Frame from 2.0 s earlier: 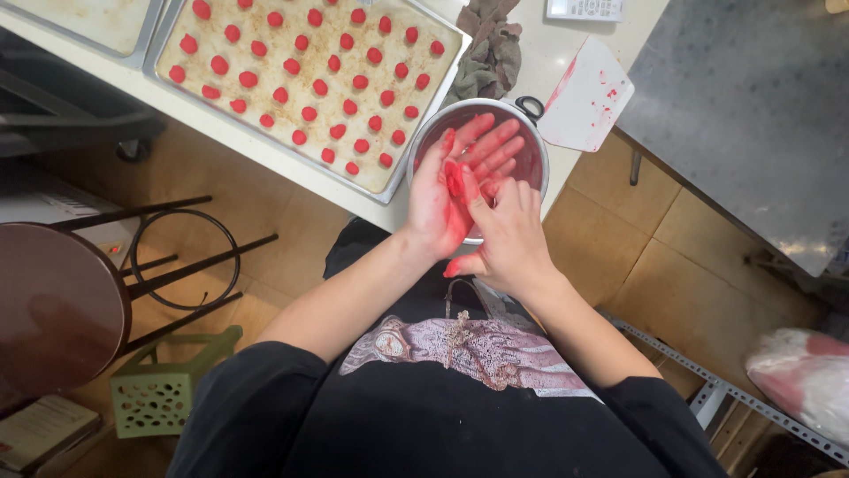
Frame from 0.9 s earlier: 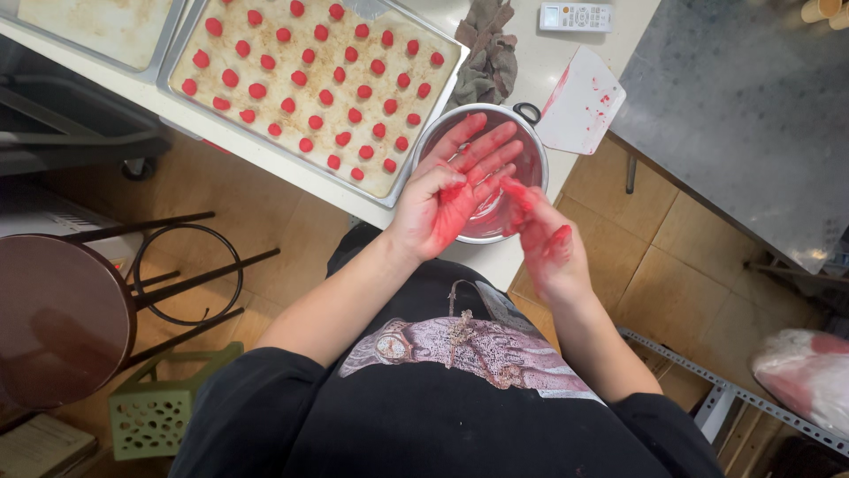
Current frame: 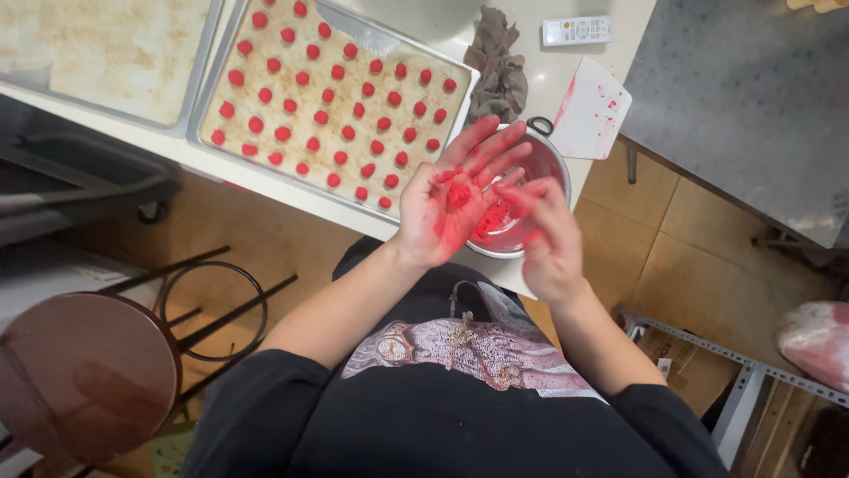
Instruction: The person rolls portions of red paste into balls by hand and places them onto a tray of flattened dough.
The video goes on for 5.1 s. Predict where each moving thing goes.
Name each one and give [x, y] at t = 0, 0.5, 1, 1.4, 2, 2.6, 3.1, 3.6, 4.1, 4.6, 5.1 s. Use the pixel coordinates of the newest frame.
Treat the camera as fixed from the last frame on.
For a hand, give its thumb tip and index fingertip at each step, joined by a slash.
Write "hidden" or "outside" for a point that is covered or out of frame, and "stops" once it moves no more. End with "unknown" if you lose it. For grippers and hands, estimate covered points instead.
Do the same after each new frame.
red paste ball: [458, 195] [425, 187] [417, 174] [429, 177] [429, 178] [468, 205] [489, 199] [504, 215] hidden hidden hidden
left hand: [455, 166]/[495, 120] [438, 181]/[472, 111] [430, 152]/[466, 106] [415, 122]/[480, 105] [395, 108]/[456, 81] [431, 120]/[503, 109] [477, 137]/[525, 131] [501, 156]/[541, 142] [469, 141]/[517, 118] [433, 149]/[486, 106] [405, 177]/[444, 146]
right hand: [527, 234]/[503, 190] [446, 241]/[454, 175] [421, 231]/[449, 169] [406, 235]/[470, 145] [408, 278]/[449, 204] [542, 298]/[559, 175] [559, 306]/[581, 192] [570, 268]/[561, 159] [454, 220]/[489, 114] [432, 296]/[442, 160] [378, 234]/[394, 135]

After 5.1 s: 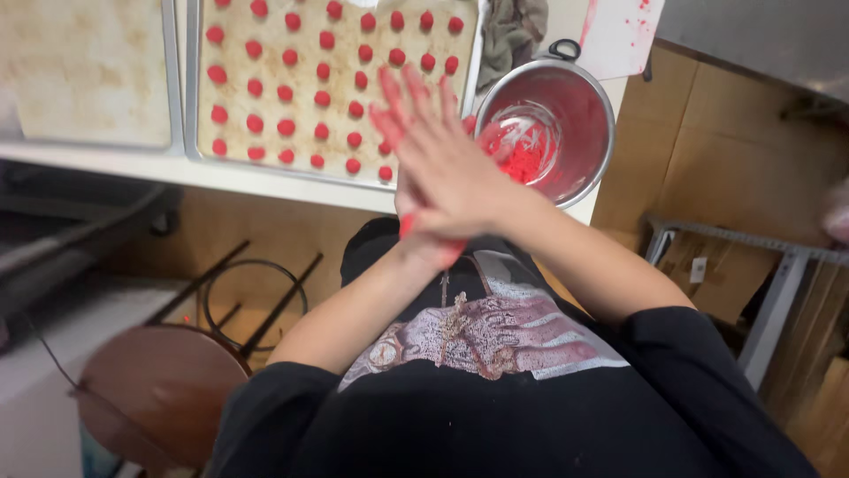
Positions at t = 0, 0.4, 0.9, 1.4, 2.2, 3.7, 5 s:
red paste ball: hidden [416, 177] [421, 148] stops
left hand: [401, 152]/[437, 102] [383, 164]/[409, 145] [390, 165]/[400, 148] [424, 160]/[417, 151] [401, 161]/[385, 146] [443, 138]/[453, 129] [472, 160]/[468, 141]
right hand: [385, 227]/[377, 105] [553, 140]/[512, 79] [572, 134]/[520, 79] [588, 132]/[528, 83] [593, 129]/[530, 80] [523, 101]/[515, 113] [524, 132]/[516, 118]

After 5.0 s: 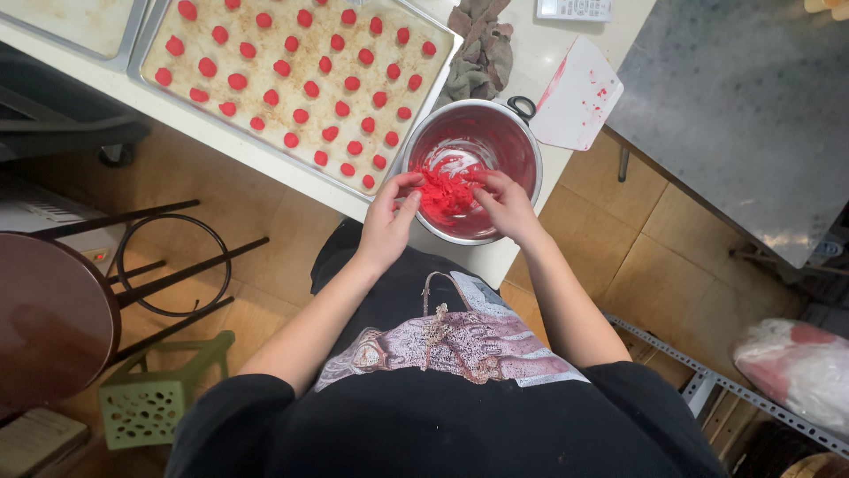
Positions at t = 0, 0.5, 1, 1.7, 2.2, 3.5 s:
left hand: [417, 195]/[419, 177] [398, 188]/[404, 175] [373, 162]/[385, 156] [388, 147]/[402, 148] [410, 172]/[420, 168] [540, 160]/[552, 158]
right hand: [473, 191]/[471, 176] [455, 202]/[482, 191] [475, 223]/[472, 208] [475, 207]/[486, 216] [461, 162]/[476, 156] [723, 200]/[650, 155]

